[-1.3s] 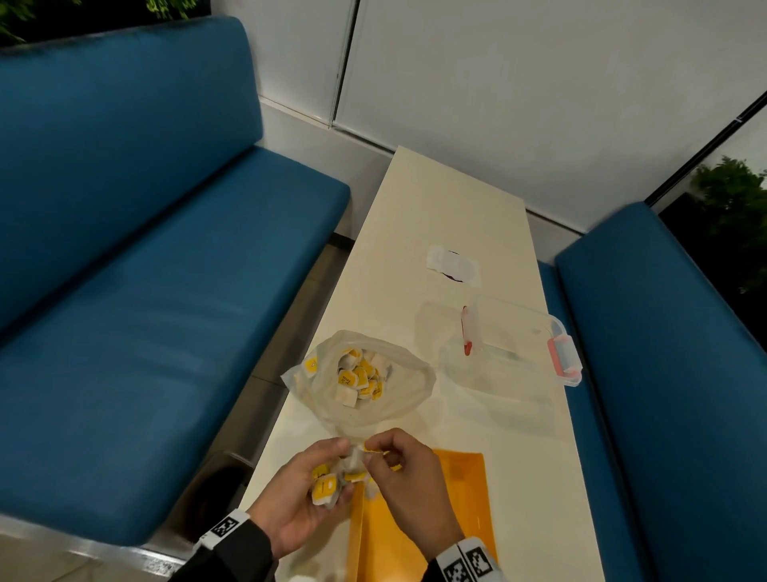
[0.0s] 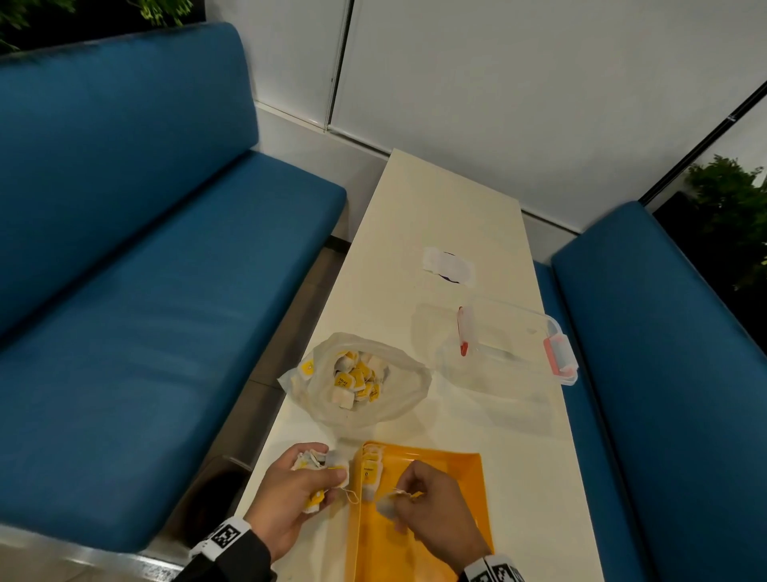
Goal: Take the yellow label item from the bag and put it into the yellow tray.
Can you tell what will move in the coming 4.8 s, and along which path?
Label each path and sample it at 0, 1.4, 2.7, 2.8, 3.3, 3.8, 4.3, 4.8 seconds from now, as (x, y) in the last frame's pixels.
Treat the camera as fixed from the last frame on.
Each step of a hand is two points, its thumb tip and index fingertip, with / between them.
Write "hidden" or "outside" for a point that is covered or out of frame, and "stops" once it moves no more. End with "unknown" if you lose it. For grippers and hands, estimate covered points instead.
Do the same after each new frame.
bunch of yellow-label tea bags: (316, 475) (329, 471) (318, 496) (317, 497) (313, 511) (341, 478) (332, 479) (333, 505)
yellow-label tea bag: (388, 504) (371, 497) (368, 491) (368, 491) (368, 491) hidden hidden hidden
yellow-label tea bag: hidden hidden (381, 459) (379, 469) (391, 479) (374, 471) (392, 485) (370, 513)
left hand: (346, 484)/(334, 455) (370, 496)/(346, 465) (342, 477)/(340, 462) (341, 479)/(340, 465) (347, 480)/(349, 478) (376, 481)/(373, 481) (369, 475)/(359, 485) (372, 521)/(350, 513)
right hand: (390, 502)/(401, 501) (365, 494)/(378, 491) (394, 463)/(377, 450) (393, 468)/(381, 453) (402, 474)/(393, 479) (381, 472)/(380, 461) (397, 486)/(398, 491) (373, 511)/(380, 508)

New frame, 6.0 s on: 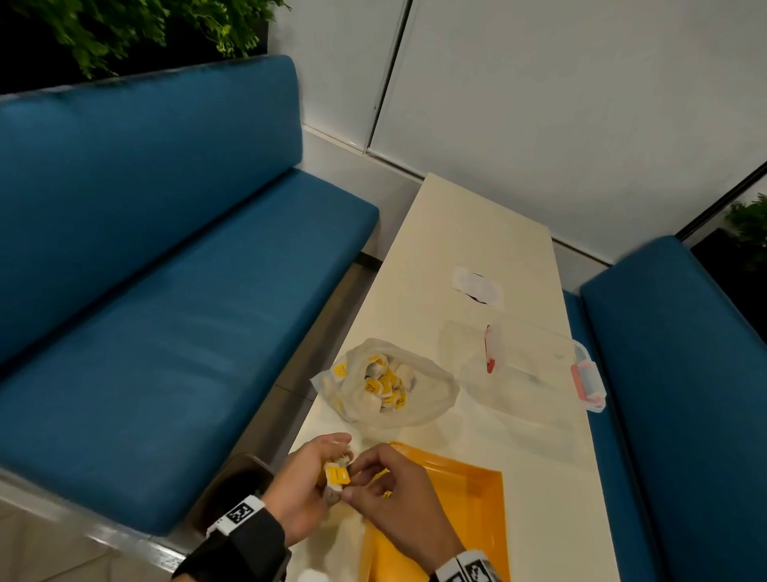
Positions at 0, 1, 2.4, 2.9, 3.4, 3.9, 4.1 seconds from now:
bunch of yellow-label tea bags: (334, 484) (355, 466) (356, 496) (356, 494) (358, 493) (351, 486) (354, 473)
yellow-label tea bag: (338, 475) (381, 466) (395, 513) (387, 518) (387, 520) (386, 521) hidden
left hand: (347, 451)/(355, 440) (387, 496)/(384, 463) (392, 515)/(371, 510) (394, 519)/(377, 508) (395, 522)/(377, 508) (372, 450)/(376, 477) (357, 427)/(384, 455)
right hand: (339, 501)/(351, 479) (405, 464)/(389, 460) (387, 524)/(397, 520) (382, 520)/(399, 510) (388, 509)/(388, 507) (401, 484)/(402, 475) (375, 482)/(367, 464)

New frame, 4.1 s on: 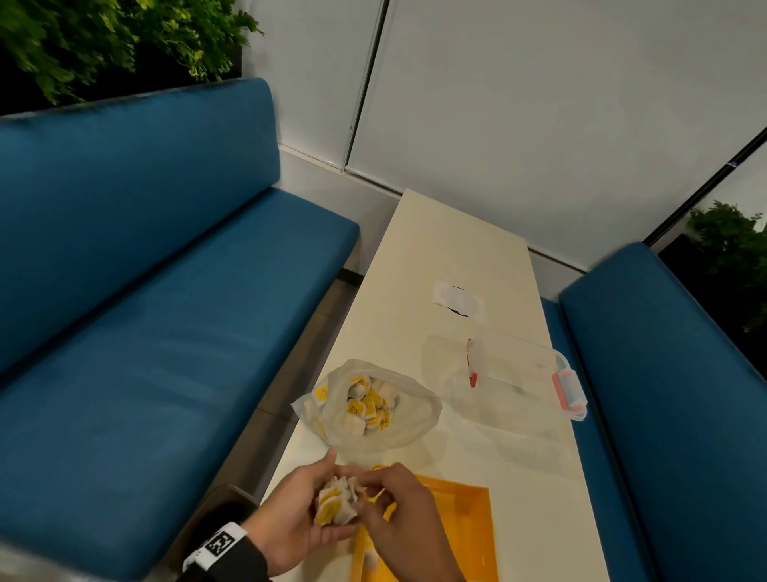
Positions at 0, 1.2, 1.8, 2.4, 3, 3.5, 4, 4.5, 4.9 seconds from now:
bunch of yellow-label tea bags: (337, 502) (332, 501) (337, 507) hidden hidden hidden (333, 526) (328, 528) (330, 514)
yellow-label tea bag: hidden (370, 501) (368, 501) (389, 533) (374, 571) (372, 574) (370, 578) hidden hidden
left hand: (338, 452)/(368, 480) (362, 513)/(367, 505) (375, 525)/(373, 515) (359, 514)/(344, 527) (374, 548)/(355, 543) (375, 547)/(357, 544) (335, 466)/(364, 506) (344, 468)/(360, 500) (351, 490)/(368, 481)
right hand: (359, 509)/(350, 492) (376, 499)/(379, 494) (375, 502)/(384, 500) (397, 529)/(407, 524) (372, 565)/(381, 556) (374, 550)/(375, 541) (370, 515)/(368, 501) (340, 534)/(333, 528) (375, 495)/(381, 488)

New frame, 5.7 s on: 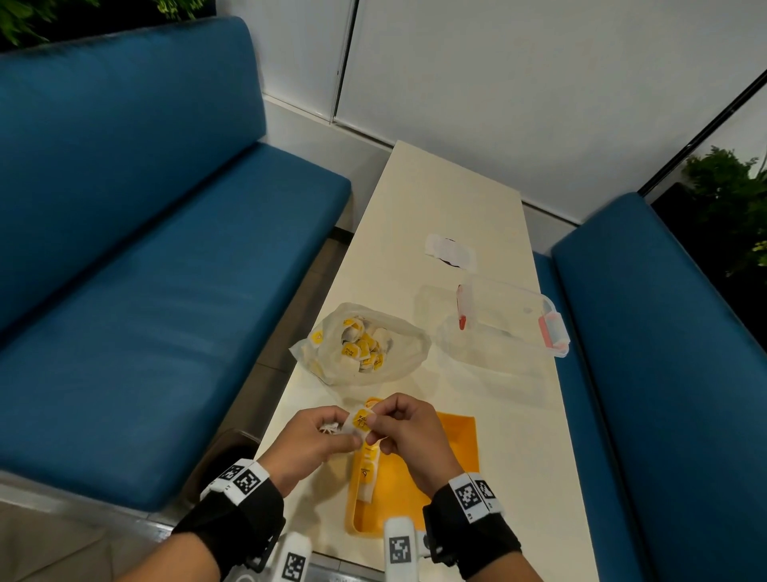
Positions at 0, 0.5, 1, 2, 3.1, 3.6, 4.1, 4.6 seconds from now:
bunch of yellow-label tea bags: (330, 428) hidden hidden hidden (337, 442) (323, 447) hidden hidden
yellow-label tea bag: (360, 422) (385, 423) (377, 483) hidden (365, 496) (365, 496) hidden hidden
yellow-label tea bag: hidden hidden hidden hidden hidden (361, 431) (371, 426) (380, 462)
left hand: (361, 441)/(360, 432) (336, 445)/(344, 433) (364, 449)/(346, 454) (369, 466)/(352, 469) (335, 415)/(358, 419) (339, 421)/(348, 424) (371, 438)/(367, 443) (360, 444)/(346, 459)
right hand: (369, 419)/(374, 419) (396, 416)/(399, 418) (381, 474)/(387, 471) (371, 499)/(357, 505) (361, 450)/(345, 424) (370, 425)/(374, 426) (380, 422)/(385, 427) (387, 453)/(392, 453)

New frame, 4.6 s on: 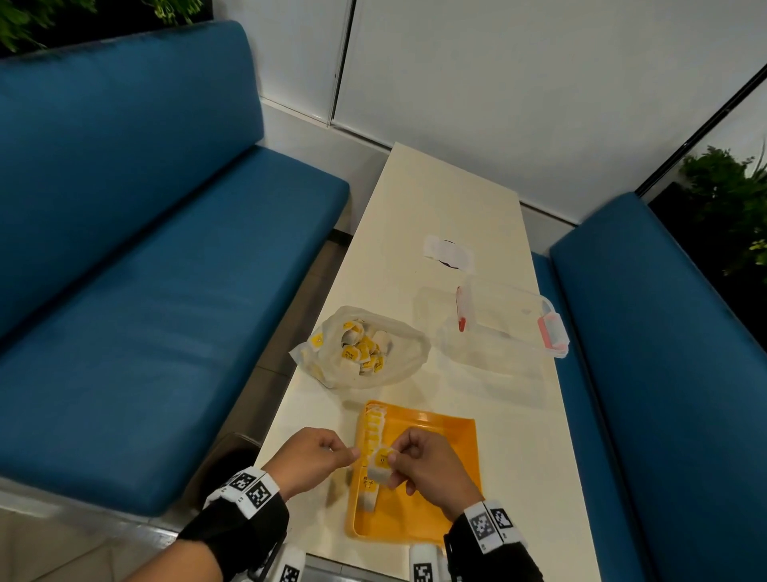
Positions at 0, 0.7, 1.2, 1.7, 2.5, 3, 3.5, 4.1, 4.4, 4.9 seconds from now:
bunch of yellow-label tea bags: hidden hidden hidden (326, 475) (325, 456) (337, 435) (341, 433) (343, 455) stops
yellow-label tea bag: (381, 466) (368, 499) (368, 503) (368, 506) (368, 506) hidden hidden hidden hidden hidden
yellow-label tea bag: hidden hidden hidden hidden (352, 454) (368, 431) (376, 431) (371, 513) (369, 515) hidden
left hand: (361, 448)/(347, 462) (368, 473)/(349, 478) (367, 474)/(351, 479) (343, 422)/(352, 456) (337, 438)/(353, 439) (366, 447)/(359, 442) (372, 443)/(369, 439) (372, 469)/(356, 467) stops
right hand: (388, 456)/(393, 456) (374, 488)/(382, 481) (370, 507)/(364, 501) (370, 480)/(367, 470) (354, 454)/(349, 451) (374, 430)/(376, 431) (383, 434)/(384, 436) (373, 509)/(376, 501) (372, 500)/(376, 491) (367, 518)/(376, 507)

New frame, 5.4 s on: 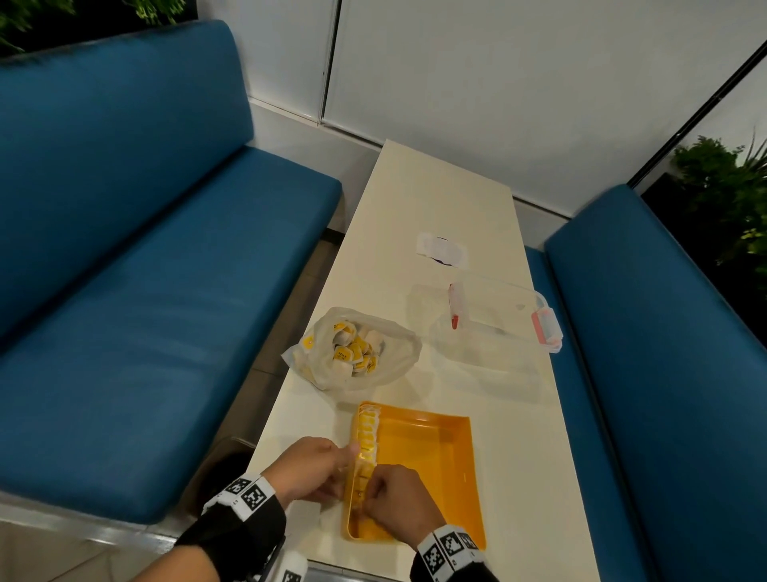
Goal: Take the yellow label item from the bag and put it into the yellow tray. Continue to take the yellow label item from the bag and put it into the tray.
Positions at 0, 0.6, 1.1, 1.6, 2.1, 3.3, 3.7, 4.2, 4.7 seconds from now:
yellow-label tea bag: hidden (337, 446) (351, 437) (375, 428) (374, 443) (361, 513) hidden hidden hidden
left hand: (360, 444)/(347, 469) (338, 416)/(364, 423) (353, 441)/(360, 419) (367, 435)/(368, 434) (368, 445)/(367, 442) (361, 483)/(354, 456) (358, 486)/(354, 458) (373, 476)/(356, 465) (364, 358)/(367, 353)
right hand: (367, 500)/(366, 501) (333, 458)/(328, 432) (364, 437)/(358, 429) (371, 437)/(374, 433) (374, 447)/(379, 446) (362, 503)/(369, 490) (357, 505)/(364, 502) (359, 483)/(351, 479) (401, 352)/(423, 350)

